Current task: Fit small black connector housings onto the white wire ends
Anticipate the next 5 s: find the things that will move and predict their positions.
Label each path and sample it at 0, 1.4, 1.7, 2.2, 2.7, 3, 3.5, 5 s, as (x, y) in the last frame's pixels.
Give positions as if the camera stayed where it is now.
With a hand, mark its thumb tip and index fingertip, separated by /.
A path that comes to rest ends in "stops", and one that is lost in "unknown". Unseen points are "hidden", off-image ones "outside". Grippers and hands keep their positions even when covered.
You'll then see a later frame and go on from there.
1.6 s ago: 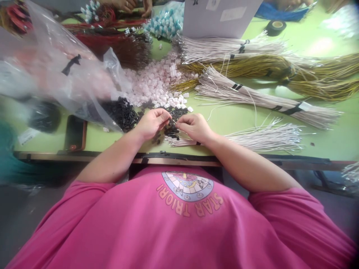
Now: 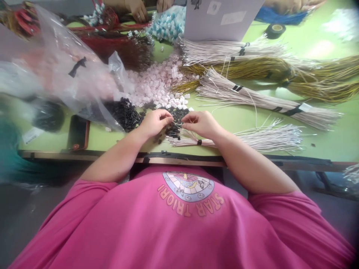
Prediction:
left hand: (174, 120)/(171, 120) (179, 128)/(177, 123) (175, 127)/(173, 122) (180, 131)/(176, 127) (180, 133)/(176, 129) (181, 135)/(178, 131) (183, 135)/(180, 133) (177, 119)/(175, 120)
right hand: (183, 125)/(181, 123) (192, 130)/(190, 130) (191, 130)/(188, 131) (190, 133)/(188, 137) (190, 133)/(188, 137) (186, 132)/(188, 137) (185, 132)/(186, 137) (186, 129)/(183, 131)

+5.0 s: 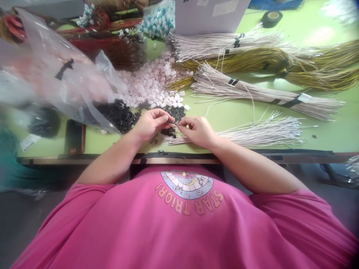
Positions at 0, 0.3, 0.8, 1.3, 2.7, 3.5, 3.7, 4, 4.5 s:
left hand: (171, 118)/(169, 119) (172, 126)/(169, 118) (172, 127)/(168, 116) (176, 129)/(173, 117) (176, 118)/(177, 115) (180, 121)/(179, 118) (181, 121)/(180, 118) (179, 121)/(179, 117) (154, 124)/(156, 124)

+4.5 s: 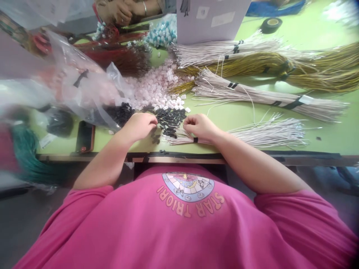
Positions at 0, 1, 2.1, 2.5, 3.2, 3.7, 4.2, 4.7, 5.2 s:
left hand: (157, 124)/(158, 125) (173, 120)/(176, 115) (180, 126)/(182, 123) (173, 117)/(176, 111) (158, 131)/(159, 132) (176, 120)/(178, 121) (177, 124)/(177, 122) (179, 126)/(180, 124) (177, 123)/(179, 122)

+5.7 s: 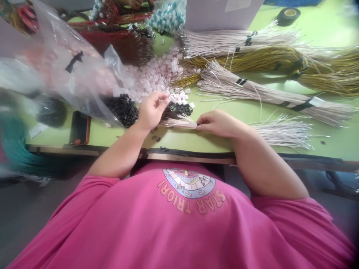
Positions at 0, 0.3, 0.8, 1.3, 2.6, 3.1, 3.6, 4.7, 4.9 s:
taped bundle of white wires: (246, 132) (245, 133) (242, 136) (243, 135) (247, 135) (247, 135) (247, 135) (237, 136) (238, 135)
left hand: (169, 102)/(169, 99) (173, 112)/(169, 113) (166, 105)/(167, 105) (162, 102)/(162, 103) (187, 137)/(184, 138) (181, 121)/(180, 121) (180, 119)/(185, 120) (163, 109)/(166, 109) (156, 124)/(159, 127)
right hand: (198, 128)/(197, 129) (198, 133)/(196, 129) (182, 132)/(182, 131) (184, 128)/(184, 125) (201, 103)/(204, 108) (194, 109)/(193, 110) (192, 112)/(191, 112) (189, 130)/(187, 128) (188, 128)/(189, 129)

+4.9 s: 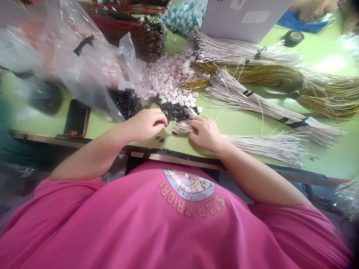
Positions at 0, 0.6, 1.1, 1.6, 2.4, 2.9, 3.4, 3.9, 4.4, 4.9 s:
taped bundle of white wires: (242, 144) (245, 144) (248, 143) (247, 143) (248, 142) (247, 142) (248, 143) stops
small black connector housing: (174, 133) (174, 133) (176, 129) (183, 120) hidden hidden hidden hidden hidden hidden
left hand: (163, 124)/(165, 127) (164, 129)/(169, 128) (177, 130)/(176, 130) (181, 123)/(180, 120) (183, 122)/(183, 121) (184, 122)/(182, 121) (184, 123)/(183, 123) (177, 123)/(175, 125) (183, 124)/(181, 120) (185, 124)/(182, 121)
right hand: (193, 132)/(193, 132) (190, 129)/(188, 129) (188, 125)/(185, 123) (190, 123)/(190, 125) (192, 123)/(191, 128) (190, 122)/(188, 126) (190, 125)/(187, 129) (190, 124)/(192, 127) (194, 126)/(196, 129) (193, 124)/(198, 129)

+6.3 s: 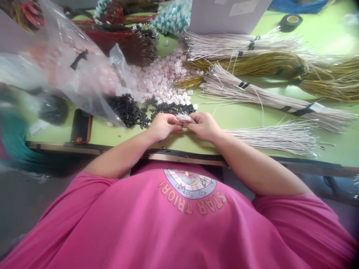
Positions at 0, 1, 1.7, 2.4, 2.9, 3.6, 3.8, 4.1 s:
left hand: (185, 129)/(181, 126) (154, 120)/(155, 115) (165, 106)/(162, 111) (178, 116)/(173, 119) (179, 117)/(174, 120) (182, 118)/(176, 124) (181, 118)/(177, 122) (179, 124)/(180, 120)

